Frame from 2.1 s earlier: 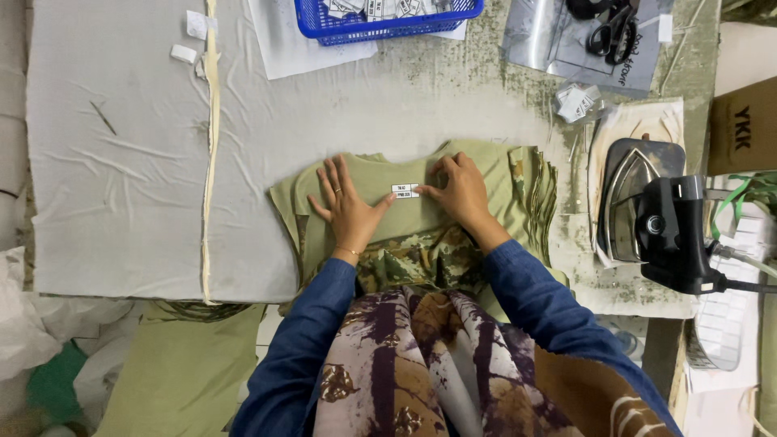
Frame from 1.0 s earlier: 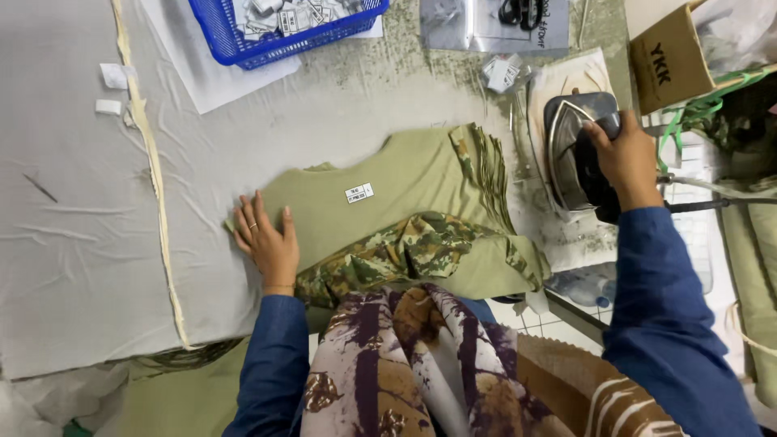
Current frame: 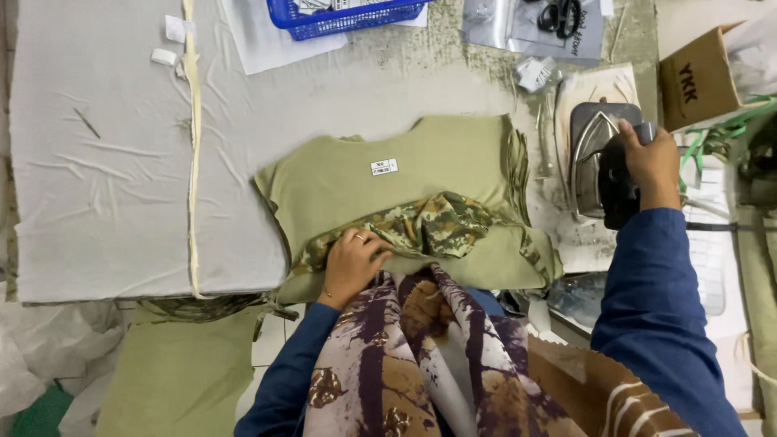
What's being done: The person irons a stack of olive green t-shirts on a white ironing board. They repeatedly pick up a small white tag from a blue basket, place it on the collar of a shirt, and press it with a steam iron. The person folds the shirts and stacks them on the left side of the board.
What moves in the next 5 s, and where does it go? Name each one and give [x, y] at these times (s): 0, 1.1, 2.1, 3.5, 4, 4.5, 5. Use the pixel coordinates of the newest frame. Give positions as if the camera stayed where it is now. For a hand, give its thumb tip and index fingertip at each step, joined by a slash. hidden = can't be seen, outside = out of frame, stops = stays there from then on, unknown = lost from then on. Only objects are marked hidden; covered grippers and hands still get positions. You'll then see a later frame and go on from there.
black steam iron: [611, 174] [630, 180] stops
olive shirt with camouflage trim: [407, 243] [396, 241] [397, 173] [389, 152] stops
small white tag: hidden hidden hidden hidden [440, 133] [389, 165] [388, 160]
left hand: [392, 262]/[389, 256] [355, 254]/[343, 240] [304, 177]/[296, 178] [390, 212]/[381, 212] [339, 165]/[324, 141] [367, 173]/[328, 143] [376, 175]/[330, 139]
right hand: [616, 120]/[639, 135] [447, 228]/[440, 225] [496, 162]/[489, 161] [534, 62]/[544, 47] [427, 145]/[421, 138] [404, 170]/[423, 160] [404, 170]/[423, 160]

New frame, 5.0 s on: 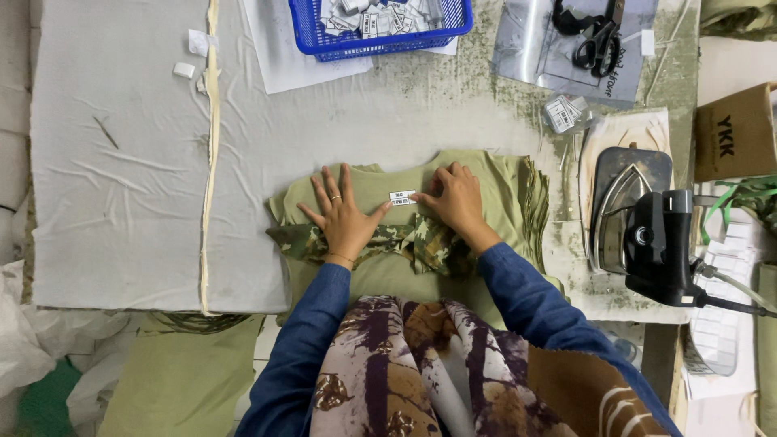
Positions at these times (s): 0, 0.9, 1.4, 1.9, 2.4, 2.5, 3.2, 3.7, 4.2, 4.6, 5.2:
black steam iron: [649, 240] [582, 213] [442, 199] [638, 229] [653, 235] stops
olive shirt with camouflage trim: hidden hidden hidden [415, 259] [411, 254] [413, 244] [414, 239] [409, 259] [417, 289] [419, 241] [404, 212]
left hand: [389, 212]/[345, 172] [331, 218]/[308, 194] [359, 248]/[351, 239] [380, 247]/[380, 243] [377, 249]/[370, 243] [357, 244]/[364, 239] [313, 194]/[317, 195] [334, 279]/[330, 265] [336, 290]/[345, 292] [308, 216]/[320, 226] [328, 174]/[314, 157]
right hand: [417, 206]/[438, 196] [573, 179]/[589, 175] [397, 216]/[401, 185] [642, 182]/[675, 188] [459, 245]/[455, 226] [479, 225]/[468, 214] [500, 192]/[517, 187] [495, 259]/[499, 242] [493, 308]/[497, 314] [529, 220]/[530, 216] [482, 168]/[497, 150]

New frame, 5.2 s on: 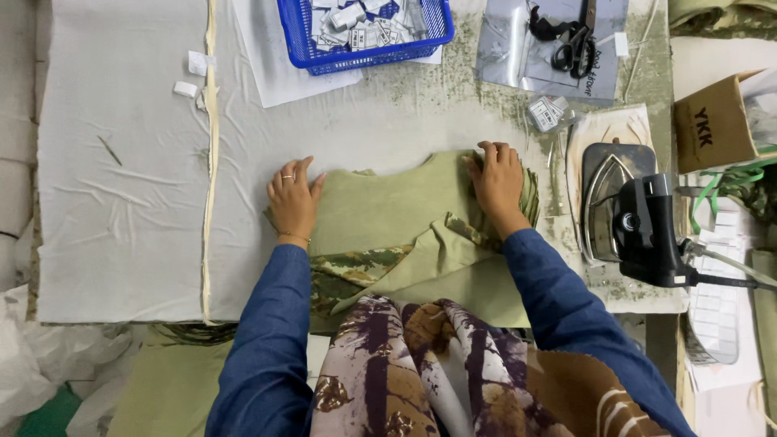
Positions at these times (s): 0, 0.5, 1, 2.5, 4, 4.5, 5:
black steam iron: [637, 221] [637, 221] [637, 221] [637, 221] [391, 206] [621, 203] [637, 219]
olive shirt with camouflage trim: [437, 277] [437, 277] [437, 277] [437, 277] [437, 277] [441, 278] [417, 262]
small white tag: hidden [540, 107] hidden [398, 200] hidden [395, 199] [395, 199]
left hand: [324, 182]/[311, 166] [359, 222]/[344, 194] [376, 225]/[375, 203] [388, 216]/[342, 177] [310, 212]/[287, 197] [396, 287]/[387, 277] [402, 263]/[383, 242]
right hand: [472, 170]/[485, 152] [538, 120]/[548, 111] [553, 105]/[553, 91] [410, 204]/[428, 193] [359, 238]/[353, 202] [618, 166]/[651, 167] [413, 263]/[408, 240]

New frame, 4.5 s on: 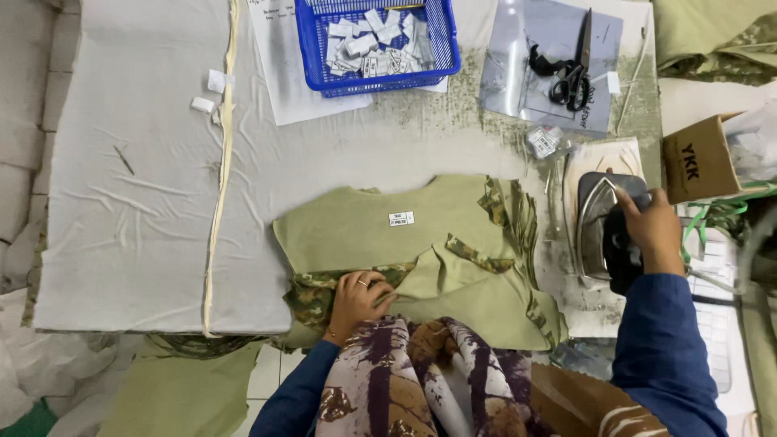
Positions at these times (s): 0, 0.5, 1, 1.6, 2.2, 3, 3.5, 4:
black steam iron: [617, 231] [633, 246] [633, 246] [633, 246] [633, 246] [633, 246] [633, 246] [620, 239]
olive shirt with camouflage trim: [443, 297] [420, 279] [409, 258] stops
small white tag: hidden hidden hidden hidden [541, 136] [398, 222] stops
left hand: [399, 305]/[390, 294] [406, 281]/[389, 259] [323, 204]/[322, 206] [409, 263]/[410, 233] [347, 230]/[333, 204] [396, 230]/[382, 225] [386, 239]/[345, 205] [331, 227]/[310, 207]
right hand: [613, 195]/[644, 198] [417, 281]/[413, 258] [487, 207]/[486, 193] [423, 251]/[424, 217] [542, 138]/[545, 133] [407, 230]/[410, 220] [411, 229]/[428, 222] [634, 210]/[660, 221]

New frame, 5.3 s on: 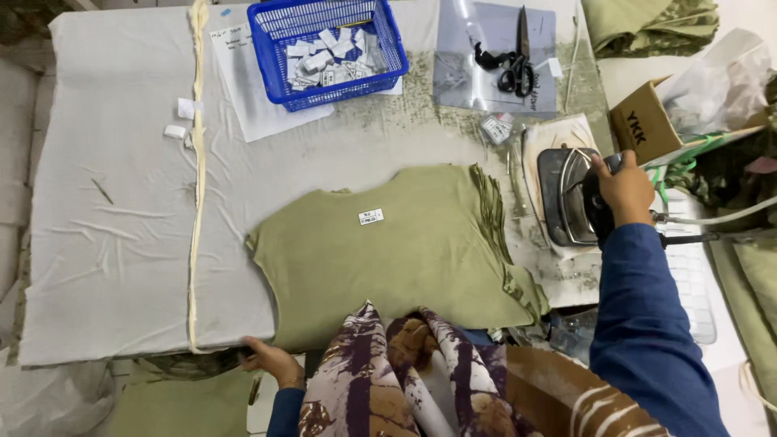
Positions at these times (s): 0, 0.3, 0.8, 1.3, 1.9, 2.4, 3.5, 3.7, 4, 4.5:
black steam iron: [591, 197] [611, 201] [611, 201] [611, 201] [611, 201] [611, 201] hidden hidden hidden hidden
stack of olive shirts with tags: [386, 255] [386, 255] [392, 256] [401, 283] [284, 352] [28, 73] [149, 171] stops
folded bundle of olive shirts: [182, 403] [182, 403] [182, 403] [182, 403] [182, 403] [182, 403] outside outside outside outside
olive shirt with camouflage trim: [382, 252] [382, 252] [388, 251] [399, 278] [282, 353] [22, 74] [139, 178] stops
small white tag: [370, 216] [370, 216] [370, 216] [371, 212] hidden hidden [138, 91] stops
left hand: [243, 346]/[237, 357] [253, 349]/[288, 330] [315, 348]/[303, 343] [247, 351]/[255, 326] outside outside outside outside outside outside
right hand: [596, 160]/[623, 173] [547, 270]/[587, 265] [516, 332]/[509, 325] [557, 328]/[567, 280] [622, 226]/[578, 159] [200, 41]/[216, 7] [164, 371]/[182, 368] [184, 367]/[205, 356] [186, 371]/[193, 359] [177, 384]/[172, 357]

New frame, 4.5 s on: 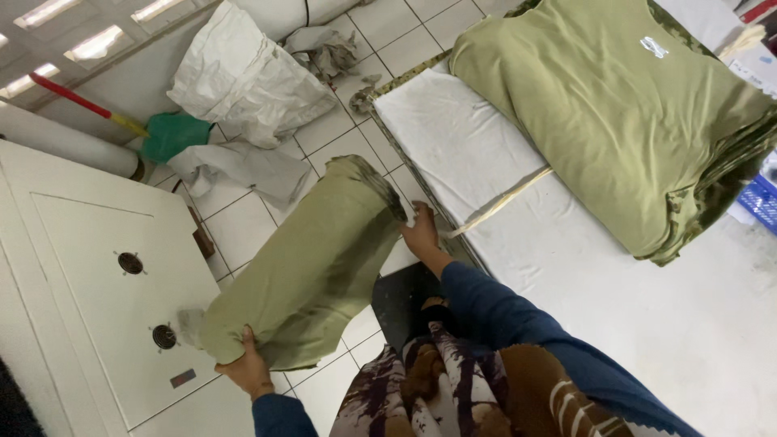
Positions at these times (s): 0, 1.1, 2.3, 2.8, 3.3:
folded bundle of olive shirts: [310, 269] [295, 254] [135, 255] [510, 394] outside
left hand: [249, 333]/[226, 359] [259, 332]/[251, 333] unknown
right hand: [400, 226]/[414, 207] [382, 229]/[386, 214] [352, 61]/[343, 31] outside outside

